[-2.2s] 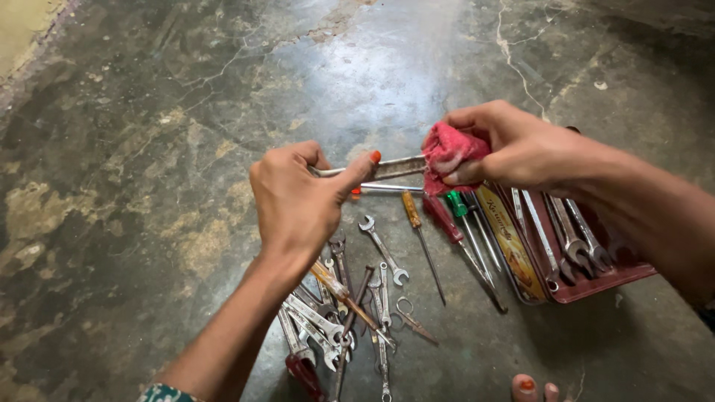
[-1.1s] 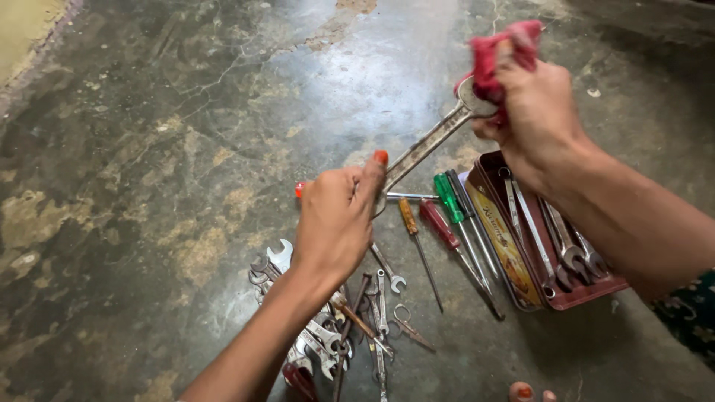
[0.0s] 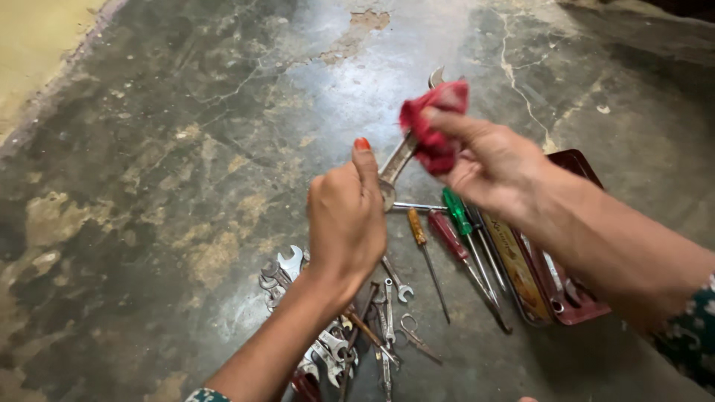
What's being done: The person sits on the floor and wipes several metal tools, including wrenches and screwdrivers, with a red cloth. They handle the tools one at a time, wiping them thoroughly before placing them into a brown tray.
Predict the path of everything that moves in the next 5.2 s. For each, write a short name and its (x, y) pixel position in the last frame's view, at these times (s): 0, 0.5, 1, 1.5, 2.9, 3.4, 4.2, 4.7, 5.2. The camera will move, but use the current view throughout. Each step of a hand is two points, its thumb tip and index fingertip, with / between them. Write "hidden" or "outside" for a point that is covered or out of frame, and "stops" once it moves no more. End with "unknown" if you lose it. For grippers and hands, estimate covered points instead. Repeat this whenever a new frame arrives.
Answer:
large silver open-ended wrench: (407, 150) (400, 155) (395, 160) (404, 162) (398, 154) (397, 156) (400, 155) (402, 155) (403, 166)
red cloth: (433, 125) (409, 158) (394, 186) (434, 138) (405, 166) (406, 170) (417, 157) (430, 132) (409, 192)
left hand: (363, 144)/(373, 211) (365, 142)/(374, 196) (351, 142)/(363, 193) (372, 156)/(381, 204) (364, 147)/(373, 199) (352, 148)/(361, 203) (357, 143)/(368, 197) (369, 145)/(379, 205) (369, 147)/(375, 194)
right hand: (430, 118)/(424, 115) (404, 139)/(401, 131) (395, 173)/(391, 168) (433, 114)/(434, 114) (399, 143)/(397, 140) (404, 157)/(400, 151) (413, 143)/(410, 145) (426, 104)/(425, 104) (405, 175)/(395, 177)

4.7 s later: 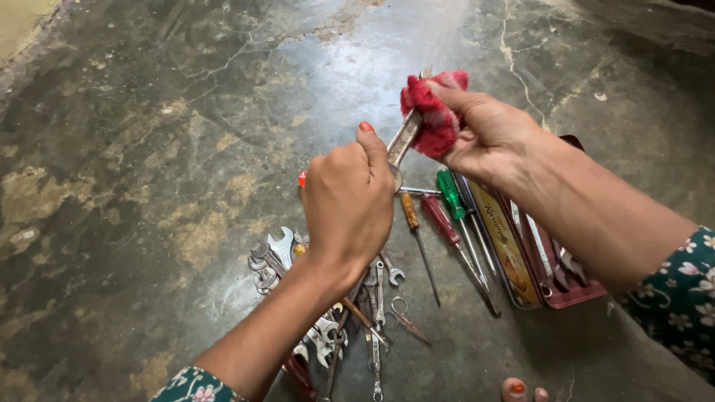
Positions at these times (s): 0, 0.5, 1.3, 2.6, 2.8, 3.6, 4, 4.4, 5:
large silver open-ended wrench: (406, 136) (405, 148) (410, 151) (439, 86) (429, 79) (388, 127) (391, 135) (390, 138) (418, 150)
red cloth: (433, 114) (410, 176) (421, 178) (462, 82) (444, 85) (396, 140) (419, 125) (393, 168) (450, 122)
left hand: (371, 124)/(379, 188) (371, 126)/(375, 176) (380, 130)/(384, 181) (414, 51)/(412, 117) (403, 31)/(402, 96) (348, 99)/(345, 151) (362, 113)/(363, 168) (357, 114)/(357, 161) (386, 143)/(378, 197)
right hand: (431, 83)/(430, 84) (406, 157)/(396, 160) (412, 155)/(401, 158) (462, 40)/(467, 42) (446, 51)/(449, 52) (392, 118)/(393, 113) (421, 102)/(427, 94) (391, 146)/(389, 143) (446, 86)/(441, 93)

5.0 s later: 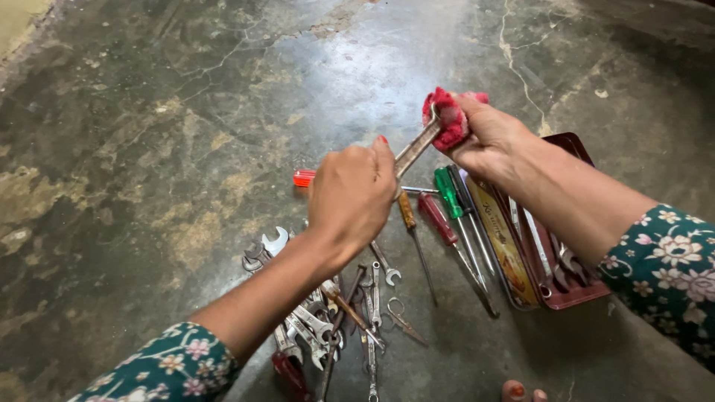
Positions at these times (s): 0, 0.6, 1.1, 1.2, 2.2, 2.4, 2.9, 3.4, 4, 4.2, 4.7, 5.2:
large silver open-ended wrench: (416, 147) (363, 161) (318, 155) (316, 151) (381, 171) (401, 157) (394, 159) (374, 166) (372, 164) (374, 175) (367, 156) (369, 158)
red cloth: (448, 119) (455, 164) (386, 226) (393, 230) (410, 140) (429, 96) (425, 100) (437, 104) (409, 142) (408, 148) (454, 94) (409, 151)
left hand: (383, 140)/(375, 195) (300, 104)/(302, 160) (328, 165)/(319, 142) (323, 163)/(328, 142) (349, 194)/(355, 189) (380, 171)/(383, 180) (371, 173)/(374, 186) (359, 176)/(360, 184) (353, 176)/(351, 179) (358, 182)/(361, 188) (346, 167)/(352, 175) (338, 174)/(351, 171)
right hand: (444, 84)/(439, 91) (445, 162)/(431, 159) (383, 212)/(370, 204) (385, 210)/(371, 210) (405, 161)/(397, 146) (401, 106)/(407, 127) (398, 117)/(412, 140) (426, 113)/(425, 104) (395, 163)/(394, 156) (397, 152)/(397, 161) (486, 54)/(448, 62) (409, 140)/(393, 142)

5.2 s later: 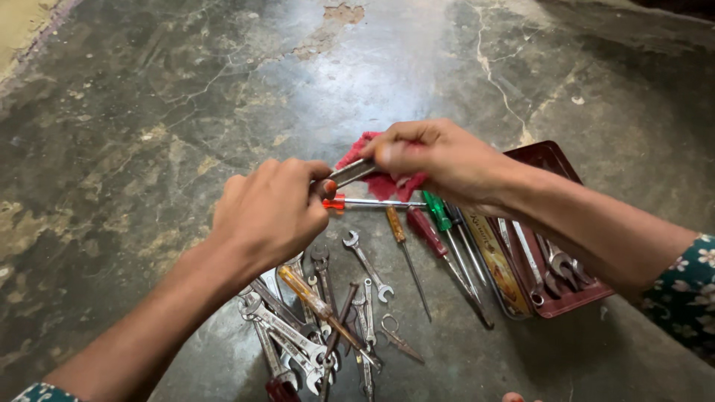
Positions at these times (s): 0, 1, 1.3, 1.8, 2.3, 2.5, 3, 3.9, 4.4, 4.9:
large silver open-ended wrench: (344, 176) (352, 184) (365, 176) (310, 149) (355, 161) (359, 166) (344, 146) (348, 137) (356, 128) (358, 149)
red cloth: (383, 168) (391, 165) (406, 134) (358, 163) (360, 154) (377, 142) (358, 176) (362, 169) (366, 160) (386, 134)
left hand: (313, 194)/(327, 190) (329, 197)/(338, 204) (344, 196)/(341, 219) (260, 145)/(297, 211) (323, 156)/(339, 225) (321, 145)/(331, 226) (315, 132)/(325, 200) (323, 121)/(323, 199) (315, 100)/(325, 184) (342, 134)/(337, 206)
right hand: (382, 157)/(367, 159) (386, 151)/(381, 164) (410, 116)/(403, 134) (376, 131)/(360, 133) (362, 131)/(361, 116) (374, 110)/(376, 96) (350, 146)/(345, 125) (357, 135)/(344, 142) (367, 131)/(357, 126) (383, 105)/(373, 107)

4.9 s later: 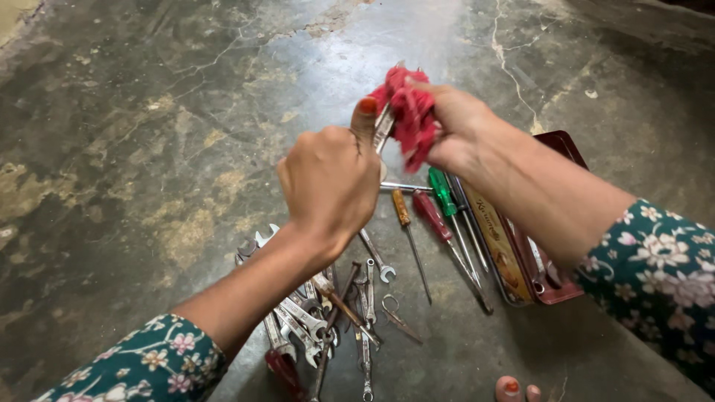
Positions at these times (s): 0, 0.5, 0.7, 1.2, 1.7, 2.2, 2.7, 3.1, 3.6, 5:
large silver open-ended wrench: (383, 126) (370, 139) (371, 154) (381, 164) (385, 154) (382, 131) (394, 157) (370, 151) (308, 152) (407, 177)
red cloth: (408, 114) (376, 184) (387, 174) (385, 206) (408, 149) (385, 156) (447, 156) (449, 164) (396, 243) (416, 121)
left hand: (370, 108)/(357, 184) (345, 112)/(336, 184) (356, 132)/(344, 196) (354, 127)/(348, 192) (345, 144)/(346, 180) (342, 131)/(349, 172) (351, 154)/(347, 200) (287, 106)/(316, 156) (315, 155)/(341, 159) (397, 174)/(400, 185)
right hand: (407, 84)/(397, 85) (369, 148)/(356, 145) (386, 147)/(379, 138) (382, 178)/(371, 172) (410, 126)/(402, 123) (392, 121)/(382, 130) (439, 107)/(426, 126) (438, 120)/(427, 134) (386, 208)/(369, 208) (395, 92)/(404, 98)

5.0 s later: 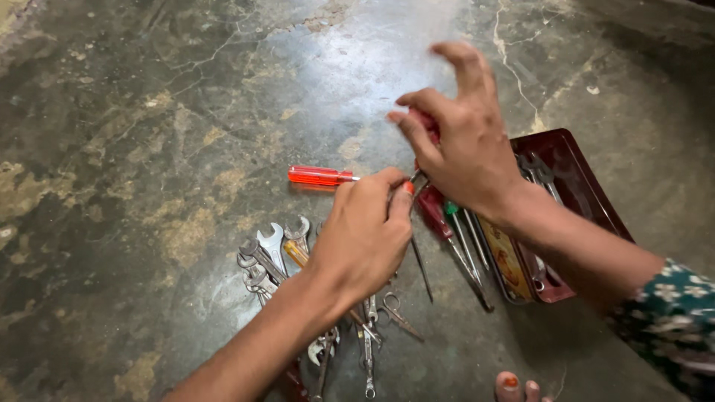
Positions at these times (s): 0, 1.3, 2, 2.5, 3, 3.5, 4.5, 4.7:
large silver open-ended wrench: (416, 184) (392, 166) (390, 172) (380, 175) (388, 177) (401, 161) (406, 147) (416, 149)
red cloth: (425, 126) (441, 145) (439, 143) (443, 149) (449, 153) (469, 133) (404, 170) (427, 132)
left hand: (406, 182)/(409, 193) (361, 182)/(369, 189) (363, 185)/(372, 196) (350, 185)/(363, 190) (360, 186)/(370, 193) (374, 175)/(374, 192) (360, 132)/(375, 173) (373, 142)/(381, 187)
right hand: (405, 97)/(412, 102) (423, 98)/(416, 136) (408, 120)/(417, 150) (418, 164)/(417, 161) (428, 183)/(419, 158) (458, 84)/(455, 134) (393, 153)/(384, 157) (427, 98)/(418, 111)

